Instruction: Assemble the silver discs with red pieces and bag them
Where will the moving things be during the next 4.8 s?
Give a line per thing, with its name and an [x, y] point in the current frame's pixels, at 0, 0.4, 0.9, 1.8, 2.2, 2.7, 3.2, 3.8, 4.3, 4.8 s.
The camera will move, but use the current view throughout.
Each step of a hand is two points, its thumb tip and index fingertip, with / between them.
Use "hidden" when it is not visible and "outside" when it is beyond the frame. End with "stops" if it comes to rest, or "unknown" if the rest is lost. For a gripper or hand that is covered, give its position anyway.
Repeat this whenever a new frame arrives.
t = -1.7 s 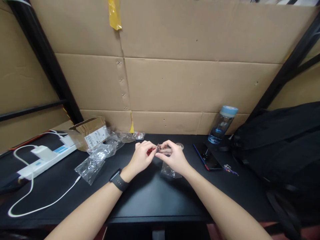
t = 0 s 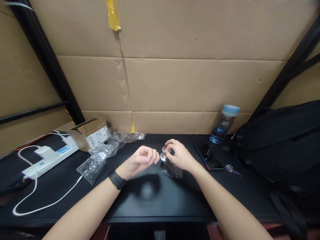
silver disc: [163, 157] [162, 156] [162, 153] [159, 156] [158, 154] [156, 149] [157, 147] [160, 148] stops
left hand: [149, 158]/[146, 162] [151, 163]/[146, 164] [157, 151]/[151, 155] [158, 153]/[158, 154] [156, 152]/[157, 152] [153, 147]/[155, 148] [155, 147]/[155, 147] [156, 148]/[157, 148] stops
right hand: [167, 152]/[168, 155] [166, 152]/[168, 155] [167, 149]/[167, 153] [167, 147]/[165, 148] [165, 151]/[162, 150] [167, 152]/[160, 148] [168, 152]/[158, 144] [162, 154]/[159, 145] [161, 156]/[158, 143] [161, 157]/[158, 144]

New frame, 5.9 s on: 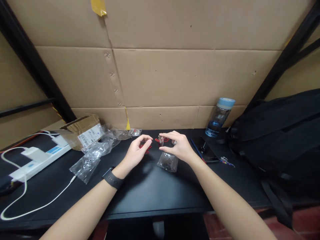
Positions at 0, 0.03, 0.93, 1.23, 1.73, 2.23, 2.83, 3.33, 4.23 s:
silver disc: [162, 141] [162, 140] [167, 138] [171, 141] [179, 152] [173, 153] [168, 153] [166, 150] [162, 149]
silver disc with red piece: [163, 141] [163, 140] [168, 138] [172, 141] [179, 152] [173, 153] [169, 153] [167, 150] [162, 149]
small clear plastic bag: [167, 162] [167, 162] [163, 152] [164, 153] [165, 152] [162, 151] stops
left hand: [152, 142]/[152, 141] [152, 141]/[152, 141] [171, 175]/[176, 161] [169, 174]/[174, 164] [169, 173]/[173, 164] [169, 173]/[173, 164] [168, 176]/[173, 165] [163, 174]/[169, 164] [158, 156]/[157, 154]
right hand: [160, 149]/[159, 136] [161, 148]/[159, 136] [166, 145]/[167, 133] [172, 148]/[169, 138] [180, 163]/[178, 156] [173, 161]/[173, 152] [170, 157]/[170, 149] [169, 154]/[167, 146] [167, 154]/[167, 151]

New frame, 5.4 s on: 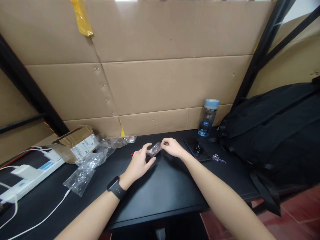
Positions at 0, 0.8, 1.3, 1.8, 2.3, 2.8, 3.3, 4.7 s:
small clear plastic bag: [154, 150] [154, 153] [155, 153] [159, 154] [155, 144] [149, 135] [142, 137] [137, 137]
left hand: [154, 158]/[153, 144] [149, 156]/[154, 153] [150, 158]/[153, 155] [156, 165]/[162, 153] [157, 154]/[160, 145] [146, 138]/[149, 137] [138, 140]/[141, 141] [146, 152]/[146, 153]
right hand: [163, 146]/[161, 148] [162, 151]/[157, 147] [159, 153]/[155, 152] [161, 149]/[160, 146] [169, 141]/[167, 137] [166, 146]/[165, 140] [167, 149]/[164, 144] [164, 148]/[161, 143]

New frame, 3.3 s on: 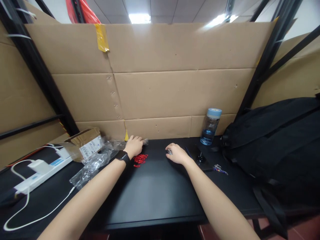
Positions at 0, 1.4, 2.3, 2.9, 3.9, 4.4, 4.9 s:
silver disc: [169, 153] [163, 150] [150, 152] stops
small red piece: hidden [147, 157] [151, 153] hidden [150, 151] stops
left hand: [141, 145]/[144, 145] [147, 157]/[147, 158] [151, 154]/[152, 154] [150, 152]/[151, 154] [151, 153]/[152, 155] [152, 153]/[153, 152] [151, 152]/[151, 152]
right hand: [168, 155]/[165, 151] [165, 154]/[162, 149] [153, 158]/[152, 147] [151, 161]/[150, 148] [151, 159]/[152, 148] stops

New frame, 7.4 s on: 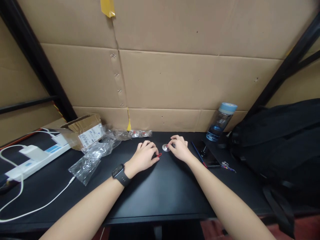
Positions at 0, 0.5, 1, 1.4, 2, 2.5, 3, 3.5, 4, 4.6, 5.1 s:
silver disc: hidden [176, 144] [174, 138] [160, 147] stops
small red piece: [159, 155] [161, 159] [161, 152] [159, 144] stops
left hand: [159, 159]/[158, 156] [161, 159]/[161, 159] [159, 152]/[159, 153] [157, 145]/[159, 146] [158, 147]/[159, 147] stops
right hand: [168, 145]/[168, 148] [177, 145]/[173, 142] [173, 143]/[171, 136] [160, 155]/[160, 142] [159, 155]/[159, 143] [159, 154]/[160, 143] [159, 154]/[160, 142] [159, 153]/[161, 141] stops

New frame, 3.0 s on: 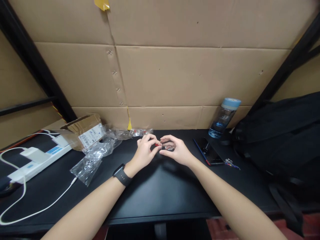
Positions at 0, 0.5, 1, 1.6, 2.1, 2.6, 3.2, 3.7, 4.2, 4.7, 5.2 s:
silver disc: [162, 145] [162, 144] [162, 144] [161, 145] [160, 144] [159, 145] [158, 152] [163, 163] [161, 162] stops
small red piece: [159, 145] [160, 145] [161, 144] [160, 147] [161, 145] [161, 144] [162, 151] [164, 161] [161, 160] stops
left hand: [160, 146]/[161, 147] [159, 146]/[161, 148] [159, 146]/[161, 146] [160, 147]/[161, 148] [160, 146]/[160, 148] [158, 145]/[159, 146] [165, 153]/[166, 152] [166, 162]/[167, 164] [166, 160]/[166, 163] [162, 157]/[163, 162] [161, 156]/[161, 160]
right hand: [161, 154]/[161, 141] [160, 153]/[162, 140] [161, 151]/[163, 140] [160, 152]/[162, 141] [161, 151]/[163, 140] [163, 145]/[161, 146] [165, 149]/[164, 152] [170, 151]/[167, 145] [172, 149]/[167, 151] [169, 148]/[166, 149] [171, 147]/[169, 148]

